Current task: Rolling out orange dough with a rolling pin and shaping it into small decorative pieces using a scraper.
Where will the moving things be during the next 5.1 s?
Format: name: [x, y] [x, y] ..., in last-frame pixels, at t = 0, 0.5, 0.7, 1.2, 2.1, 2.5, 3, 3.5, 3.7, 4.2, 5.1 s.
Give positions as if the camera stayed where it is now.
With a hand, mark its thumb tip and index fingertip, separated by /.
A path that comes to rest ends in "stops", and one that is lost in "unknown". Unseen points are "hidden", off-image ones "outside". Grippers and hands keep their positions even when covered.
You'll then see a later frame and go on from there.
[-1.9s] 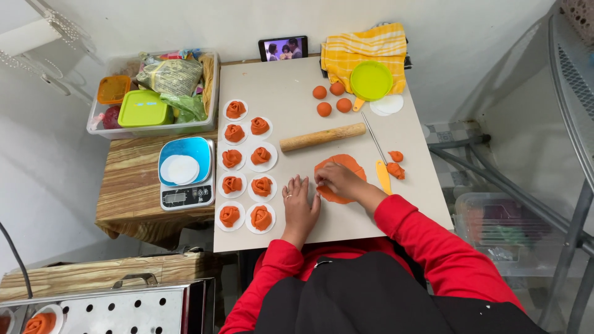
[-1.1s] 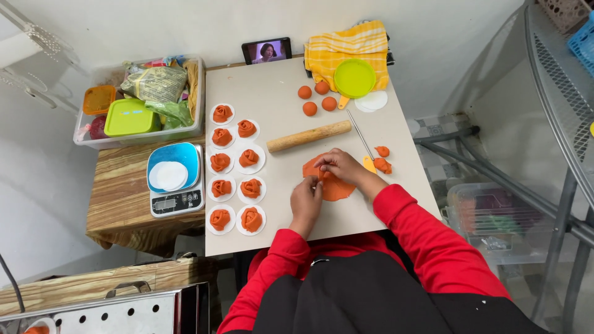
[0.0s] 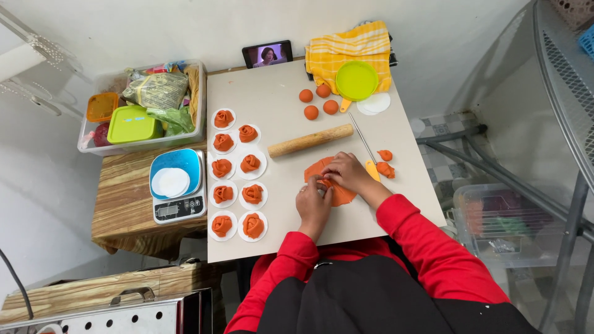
left hand: [329, 190]/[322, 180] [327, 191]/[324, 180] [327, 191]/[324, 179] [326, 191]/[323, 178] [326, 191]/[323, 179] [325, 191]/[323, 178] [328, 192]/[324, 177] [329, 194]/[324, 175] [329, 195]/[322, 175] [331, 197]/[319, 174] [339, 203]/[333, 179]

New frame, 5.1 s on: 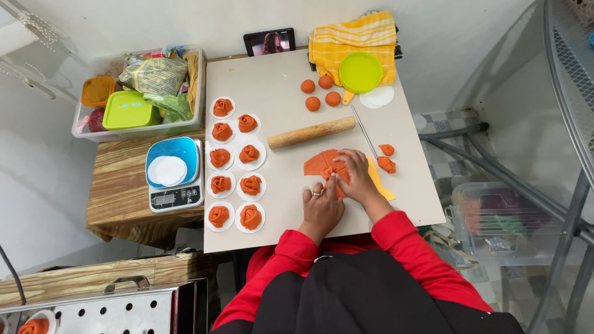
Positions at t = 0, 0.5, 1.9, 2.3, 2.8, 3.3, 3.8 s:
left hand: [340, 197]/[334, 172] [330, 194]/[328, 178] [332, 179]/[329, 168] stops
right hand: [335, 175]/[335, 163] [342, 166]/[342, 162] [337, 165]/[336, 166] [347, 167]/[337, 171] [350, 164]/[340, 172] [353, 177]/[354, 170] [353, 171]/[357, 169]

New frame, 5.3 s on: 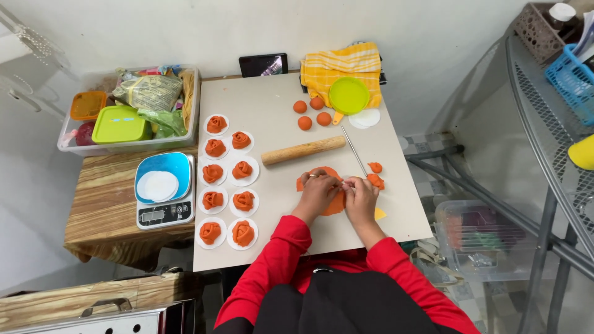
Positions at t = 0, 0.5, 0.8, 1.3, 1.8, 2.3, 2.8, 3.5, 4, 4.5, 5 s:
left hand: [337, 189]/[338, 188] [337, 190]/[338, 188] [330, 181]/[332, 179] [319, 177]/[321, 174] [308, 185]/[312, 182] [311, 191]/[315, 181] [315, 190]/[314, 188] [315, 195]/[318, 186] stops
right hand: [343, 184]/[346, 182] [340, 198]/[345, 197] [336, 201]/[340, 186] [330, 194]/[332, 175] [330, 191]/[329, 174] [329, 188]/[329, 174] [324, 188]/[329, 174] [332, 190]/[333, 179] [329, 193]/[330, 184] stops

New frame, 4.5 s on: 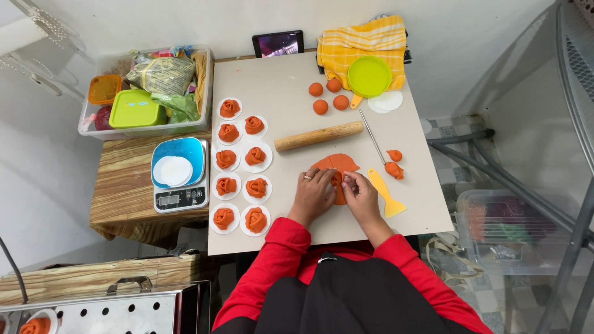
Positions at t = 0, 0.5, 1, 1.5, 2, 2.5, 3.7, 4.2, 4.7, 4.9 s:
left hand: [333, 187]/[335, 171] [334, 188]/[336, 171] [333, 189]/[336, 173] [336, 189]/[330, 187] [333, 186]/[329, 185] [331, 188]/[331, 185] [327, 185]/[324, 186] [318, 178]/[312, 169] [329, 185]/[328, 181] [333, 186]/[331, 181]
right hand: [344, 184]/[346, 174] [343, 185]/[344, 176] [341, 188]/[343, 173] [343, 186]/[345, 171] [343, 186]/[348, 173] [341, 189]/[347, 172] [347, 184]/[350, 176] [333, 160]/[329, 158] [338, 176]/[330, 175] [345, 179]/[337, 177]

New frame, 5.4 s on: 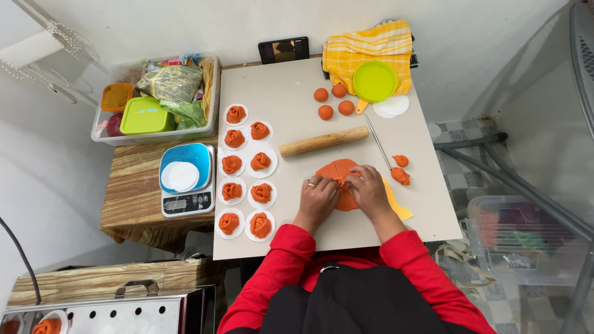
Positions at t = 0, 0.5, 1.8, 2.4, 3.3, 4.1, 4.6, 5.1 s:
left hand: [338, 188]/[337, 188] [342, 194]/[341, 187] [319, 180]/[315, 169] [319, 181]/[319, 180] [337, 201]/[331, 184] [354, 221]/[345, 193] [355, 226]/[345, 198] [362, 229]/[346, 197]
right hand: [347, 181]/[346, 181] [352, 180]/[344, 180] [327, 166]/[332, 164] [325, 173]/[326, 169] [331, 174]/[331, 175] [339, 172]/[337, 172] stops

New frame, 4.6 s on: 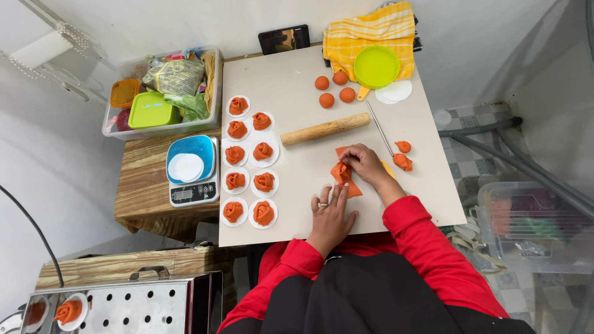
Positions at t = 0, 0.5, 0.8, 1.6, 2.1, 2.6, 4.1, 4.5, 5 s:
left hand: [356, 212]/[346, 184] [363, 215]/[347, 184] [342, 185]/[329, 169] [339, 177]/[337, 171] [339, 178]/[336, 164] [339, 178]/[338, 166] [340, 180]/[339, 167] [341, 181]/[340, 167] [344, 189]/[343, 172]

